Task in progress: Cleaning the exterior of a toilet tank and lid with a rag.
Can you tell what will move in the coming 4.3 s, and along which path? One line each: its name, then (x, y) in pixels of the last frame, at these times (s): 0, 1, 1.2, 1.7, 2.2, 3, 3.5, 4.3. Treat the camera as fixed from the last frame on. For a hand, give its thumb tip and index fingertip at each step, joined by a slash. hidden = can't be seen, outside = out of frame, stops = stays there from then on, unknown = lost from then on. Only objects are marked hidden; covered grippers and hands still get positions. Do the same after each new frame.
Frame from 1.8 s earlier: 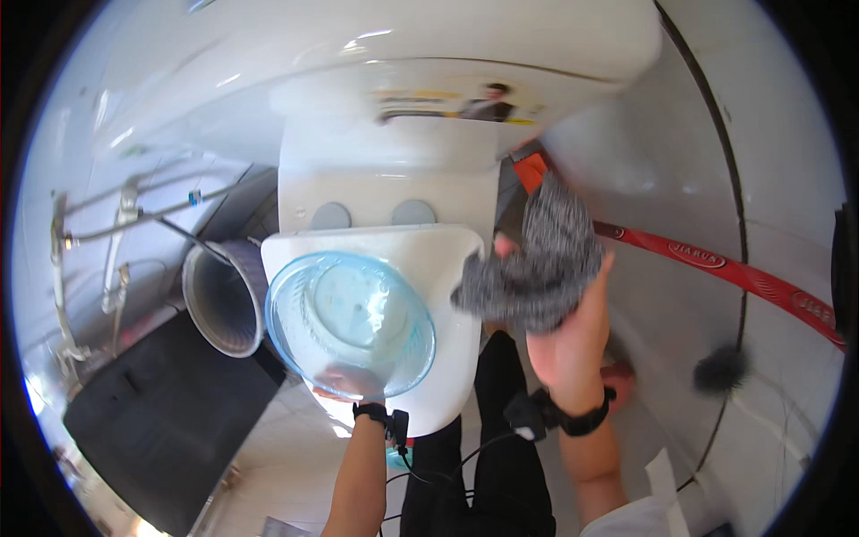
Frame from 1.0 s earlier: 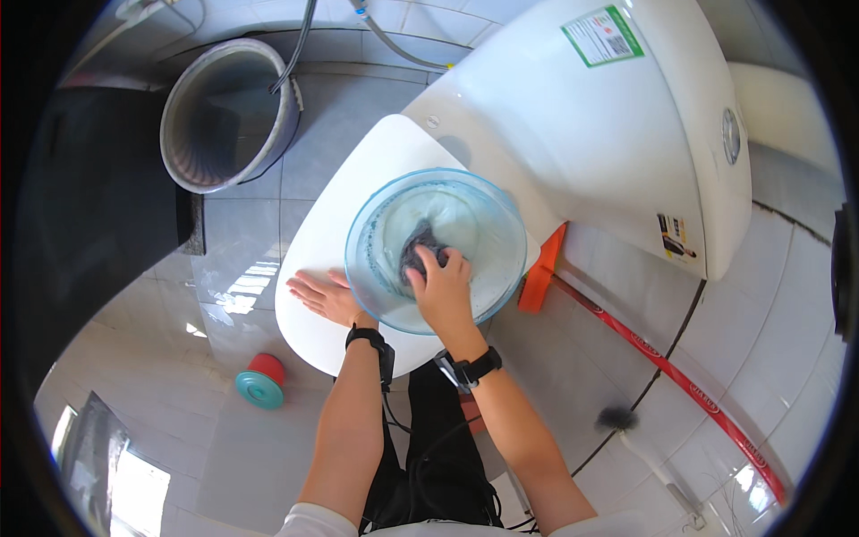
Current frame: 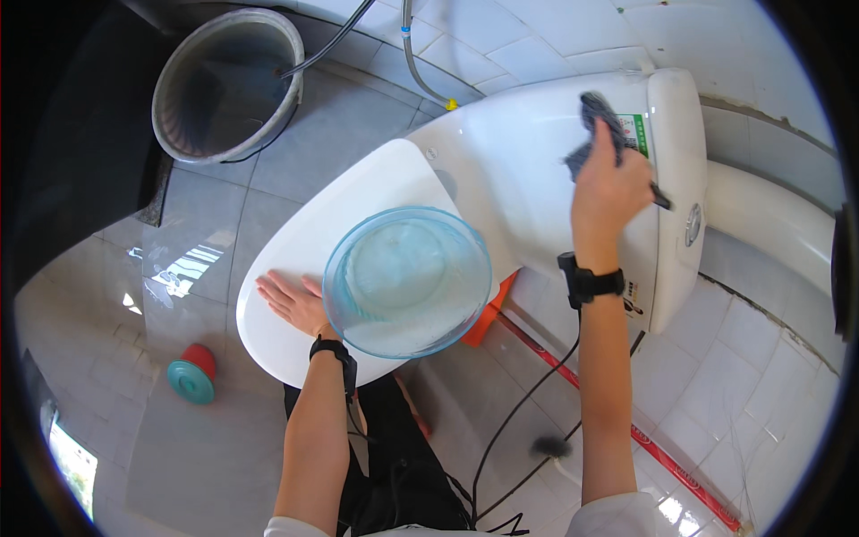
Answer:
gray cleaning rag: (603, 138) (545, 202) (530, 142) (485, 214) (455, 149) (467, 157) (457, 133) (466, 159)
right hand: (604, 146)/(603, 117) (540, 209)/(535, 186) (530, 155)/(522, 128) (489, 239)/(476, 218) (467, 177)/(454, 158) (475, 188)/(467, 173) (464, 157)/(451, 141) (479, 185)/(460, 168)

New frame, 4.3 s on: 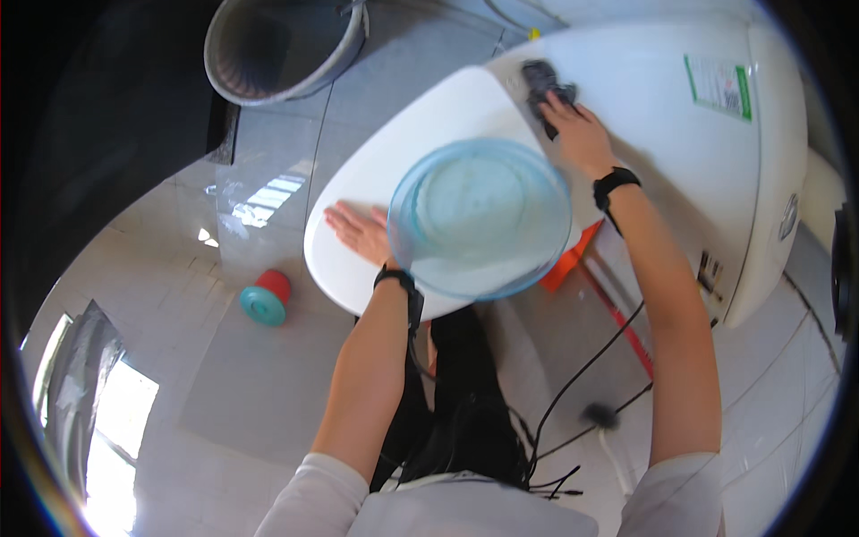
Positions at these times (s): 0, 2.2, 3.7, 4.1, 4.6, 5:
gray cleaning rag: (546, 93) (584, 174) stops
left hand: (375, 204)/(333, 198) (438, 509)/(449, 508) (458, 527)/(472, 527) (443, 516)/(462, 517) stops
right hand: (560, 121)/(539, 102) (432, 535)/(427, 528) outside (430, 534)/(430, 517) (418, 516)/(420, 508) (408, 509)/(401, 495)

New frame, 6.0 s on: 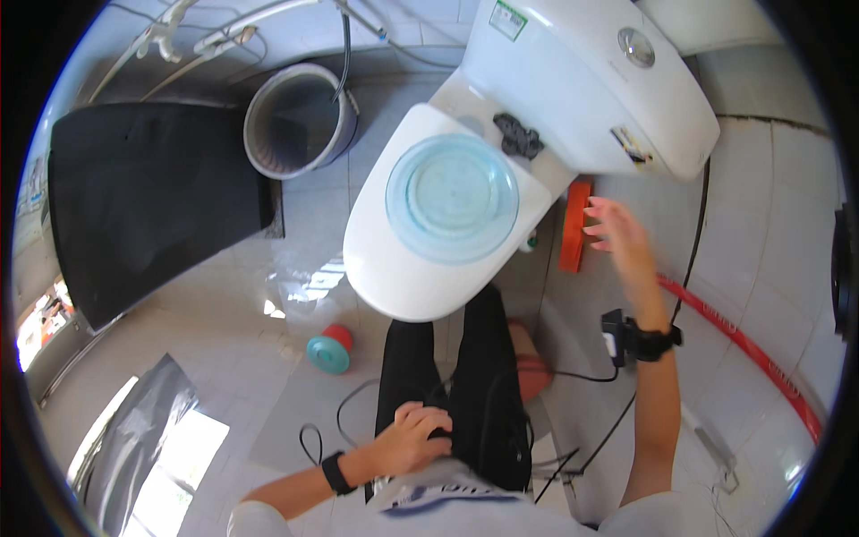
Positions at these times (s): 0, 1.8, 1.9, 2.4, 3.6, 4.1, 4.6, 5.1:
gray cleaning rag: (517, 137) (492, 116) (469, 93) (517, 135) (456, 102) (442, 98) (467, 91) (486, 106)
left hand: (440, 451)/(444, 447) (385, 236)/(364, 223) stops
right hand: (606, 204)/(593, 199) (514, 144)/(503, 131) (488, 118)/(478, 107) (540, 161)/(528, 148) (487, 116)/(468, 112) (470, 115)/(453, 112) (492, 116)/(481, 103) (517, 134)/(510, 117)

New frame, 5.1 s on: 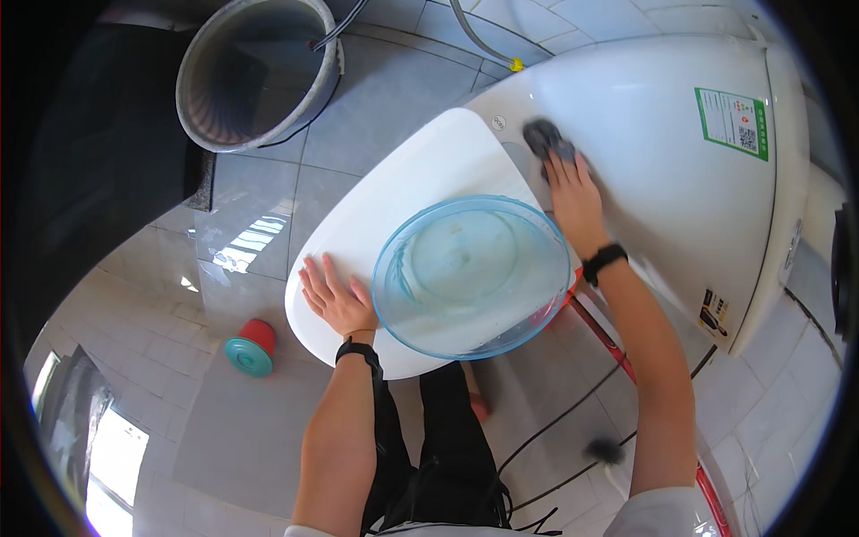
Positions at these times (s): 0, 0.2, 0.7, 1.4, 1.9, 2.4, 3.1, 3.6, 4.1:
gray cleaning rag: (548, 142) (522, 82) (578, 222) (522, 101) (570, 215) (555, 268) (550, 249) (522, 322) (512, 320)
left hand: (354, 273)/(326, 249) (351, 273)/(324, 250) (349, 270)/(320, 249) (343, 269)/(313, 247) (339, 267)/(295, 249) (336, 265)/(292, 246) (329, 265)/(299, 242) (330, 266)/(299, 243) (344, 264)/(309, 245)
right hand: (558, 183)/(555, 157) (530, 129)/(525, 100) (582, 257)/(577, 231) (530, 142)/(524, 120) (574, 248)/(570, 226) (561, 293)/(550, 278) (536, 282)/(534, 268) (529, 335)/(537, 319) (518, 336)/(534, 312)

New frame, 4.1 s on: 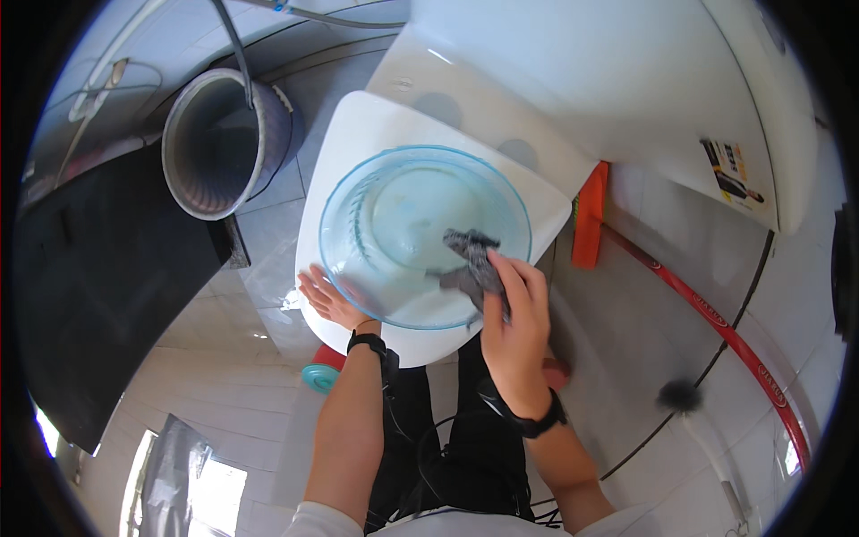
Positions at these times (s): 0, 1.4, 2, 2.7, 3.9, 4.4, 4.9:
gray cleaning rag: (474, 271) (511, 194) (508, 115) (464, 75) (527, 109) (471, 71) (438, 47)
right hand: (492, 287)/(492, 254) (513, 217)/(513, 154) (523, 136)/(499, 115) (483, 99)/(458, 81) (544, 127)/(519, 106) (493, 94)/(464, 73) (455, 71)/(431, 49)

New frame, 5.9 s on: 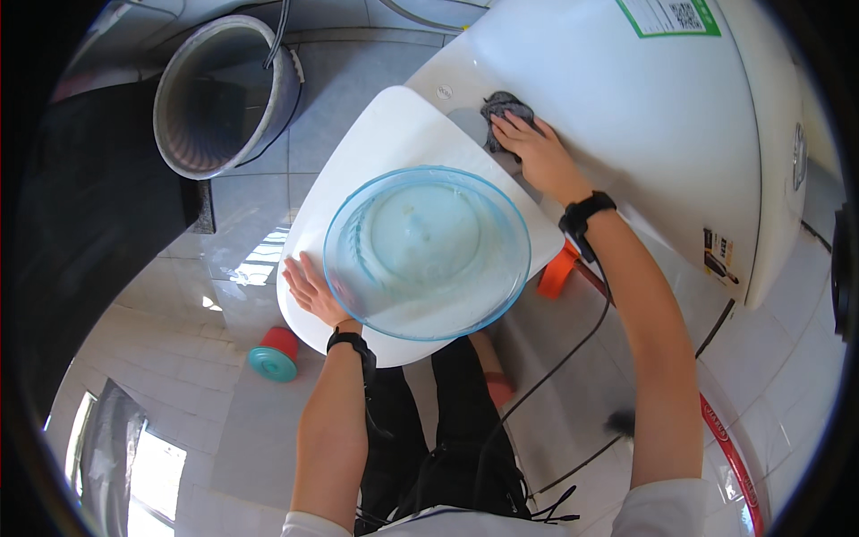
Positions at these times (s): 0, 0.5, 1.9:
gray cleaning rag: (507, 119) (498, 105) (476, 111)
right hand: (527, 148)/(499, 124) (509, 128)/(489, 107) (477, 126)/(465, 119)

